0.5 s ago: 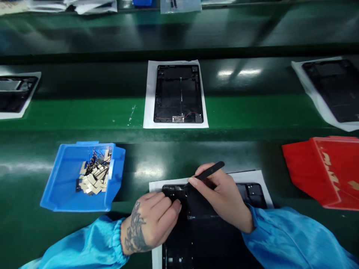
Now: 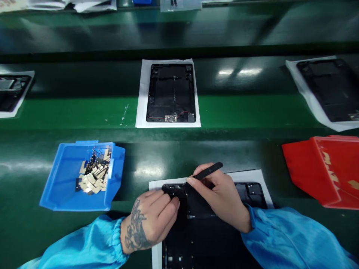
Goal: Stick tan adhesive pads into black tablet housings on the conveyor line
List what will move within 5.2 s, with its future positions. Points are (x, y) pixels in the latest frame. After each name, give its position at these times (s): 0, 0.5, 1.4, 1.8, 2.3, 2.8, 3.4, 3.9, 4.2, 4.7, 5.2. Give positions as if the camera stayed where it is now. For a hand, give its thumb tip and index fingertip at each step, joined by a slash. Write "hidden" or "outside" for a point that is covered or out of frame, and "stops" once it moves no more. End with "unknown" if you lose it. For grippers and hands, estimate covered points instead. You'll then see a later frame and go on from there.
black tweezers: (203, 174) (203, 176) (217, 187) (210, 187) (209, 189) (211, 176) (210, 181) (212, 181) (230, 187) (224, 189) (211, 202)
left hand: (175, 205)/(179, 201) (174, 203)/(179, 193) (174, 200)/(178, 188) (176, 201)/(178, 188) (176, 202)/(178, 188) (175, 201)/(178, 187) (178, 201)/(180, 190) (179, 203)/(185, 187) (183, 205)/(190, 186) (178, 210)/(185, 189) (180, 210)/(185, 193)
right hand: (190, 177)/(194, 176) (189, 178)/(192, 178) (196, 186)/(200, 187) (193, 187)/(196, 188) (190, 191)/(194, 188) (196, 177)/(199, 178) (198, 179)/(198, 181) (200, 180)/(201, 181) (213, 188)/(215, 180) (202, 190)/(205, 188) (196, 200)/(192, 200)

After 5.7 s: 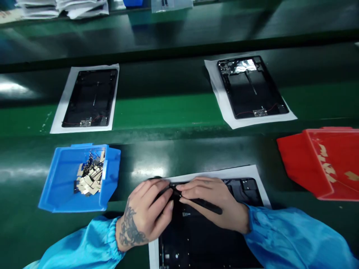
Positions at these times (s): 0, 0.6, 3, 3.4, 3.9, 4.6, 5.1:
black tweezers: (197, 201) (206, 183) outside hidden hidden (230, 167) (228, 168)
black tablet housing: (251, 87) (251, 87) (343, 11) outside hidden (210, 215) (207, 217)
white protective sheet: (248, 91) (248, 91) (323, 46) hidden hidden (203, 210) (201, 211)
left hand: (168, 203)/(174, 191) (168, 199)/(175, 185) (165, 39)/(163, 23) outside/(173, 27) unknown
right hand: (186, 199)/(181, 202) (191, 184)/(192, 181) outside unknown

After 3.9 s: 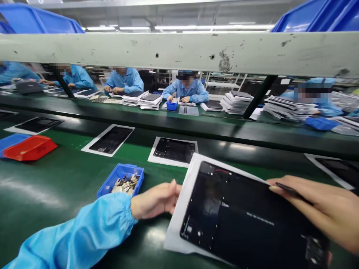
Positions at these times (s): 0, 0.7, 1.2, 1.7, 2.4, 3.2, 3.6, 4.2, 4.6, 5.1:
black tweezers: (292, 192) (212, 210) (210, 211) (210, 212) (258, 238) (321, 260) (322, 264) (323, 262) (346, 268) (341, 266)
black tablet housing: (254, 220) (197, 230) (194, 230) (204, 247) stops
white protective sheet: (244, 213) (188, 229) (187, 227) outside stops
small flex strip with tan adhesive pad: hidden hidden hidden (123, 189) (226, 220) (299, 240) (301, 243) (301, 244) (290, 225) (310, 243)
left hand: (179, 185)/(196, 202) (150, 233)/(145, 240) (122, 191)/(121, 186) (121, 193)/(119, 193) (221, 216)/(214, 220) (310, 249)/(296, 248) (310, 245)/(289, 237) (310, 247)/(293, 247) (292, 224)/(281, 226) (319, 242)/(307, 241)
right hand: (278, 195)/(264, 188) (206, 209)/(208, 216) (204, 209)/(205, 212) (204, 209)/(206, 214) (238, 230)/(233, 227) (301, 244)/(302, 249) (303, 246)/(300, 248) (305, 246)/(306, 255) (324, 246)/(320, 256) (318, 244)/(310, 249)

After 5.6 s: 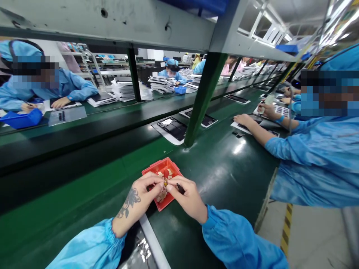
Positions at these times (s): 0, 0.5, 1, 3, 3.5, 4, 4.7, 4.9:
black tweezers: (179, 188) (179, 189) (181, 185) outside outside outside (56, 245) (64, 234)
small flex strip with tan adhesive pad: (165, 183) (165, 188) (157, 188) outside outside outside outside (54, 264)
left hand: (165, 182)/(167, 185) (165, 190)/(167, 190) (158, 186)/(158, 189) outside outside outside outside outside
right hand: (168, 186)/(165, 186) (169, 188)/(167, 196) (173, 183)/(171, 190) outside outside unknown

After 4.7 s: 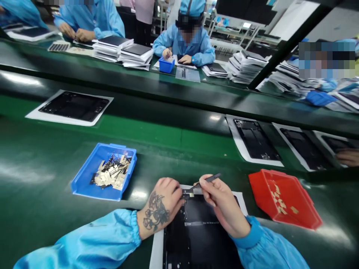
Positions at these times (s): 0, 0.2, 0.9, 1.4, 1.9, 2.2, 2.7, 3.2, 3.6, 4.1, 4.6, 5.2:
black tweezers: (204, 182) (207, 178) (200, 183) (197, 187) (200, 185) (200, 185) (199, 187) (198, 187) (198, 187) (198, 187) (199, 195) (203, 194)
small flex strip with tan adhesive pad: (191, 194) (190, 188) (186, 198) (182, 199) stops
left hand: (182, 199)/(181, 197) (182, 203)/(182, 207) (178, 216)/(186, 210) (175, 214)/(180, 210) (178, 213)/(185, 209) (178, 213)/(184, 209) (177, 213)/(181, 209) (176, 212)/(181, 207) (177, 211)/(181, 204) (176, 210)/(179, 197) stops
right hand: (202, 178)/(202, 182) (202, 174)/(202, 178) (194, 181)/(195, 182) (190, 187)/(192, 188) (191, 187)/(192, 187) (192, 186)/(193, 188) (190, 188)/(191, 189) (189, 189)/(190, 190) (189, 188)/(190, 189) (189, 188)/(190, 189) (190, 194)/(191, 194) (192, 194)/(193, 192)

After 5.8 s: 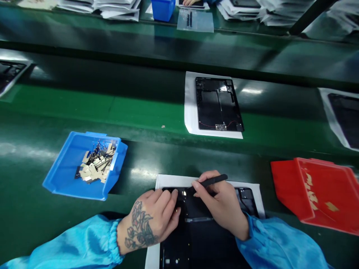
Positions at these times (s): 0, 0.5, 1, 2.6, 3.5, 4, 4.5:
black tweezers: (208, 182) (208, 186) (213, 186) (211, 177) (214, 114) (186, 112) (226, 152)
black tablet housing: (218, 104) (218, 104) (218, 104) (218, 104) (218, 104) (152, 98) (147, 97)
left hand: (177, 209)/(178, 191) (178, 209)/(181, 192) (180, 211)/(187, 190) (176, 213)/(183, 191) (171, 186)/(179, 178) (173, 185)/(179, 177) (173, 185)/(179, 174)
right hand: (195, 182)/(198, 183) (197, 185)/(198, 185) (200, 184)/(200, 184) (200, 177)/(199, 176) (208, 117)/(207, 117) (179, 115)/(186, 108) (215, 150)/(221, 158)

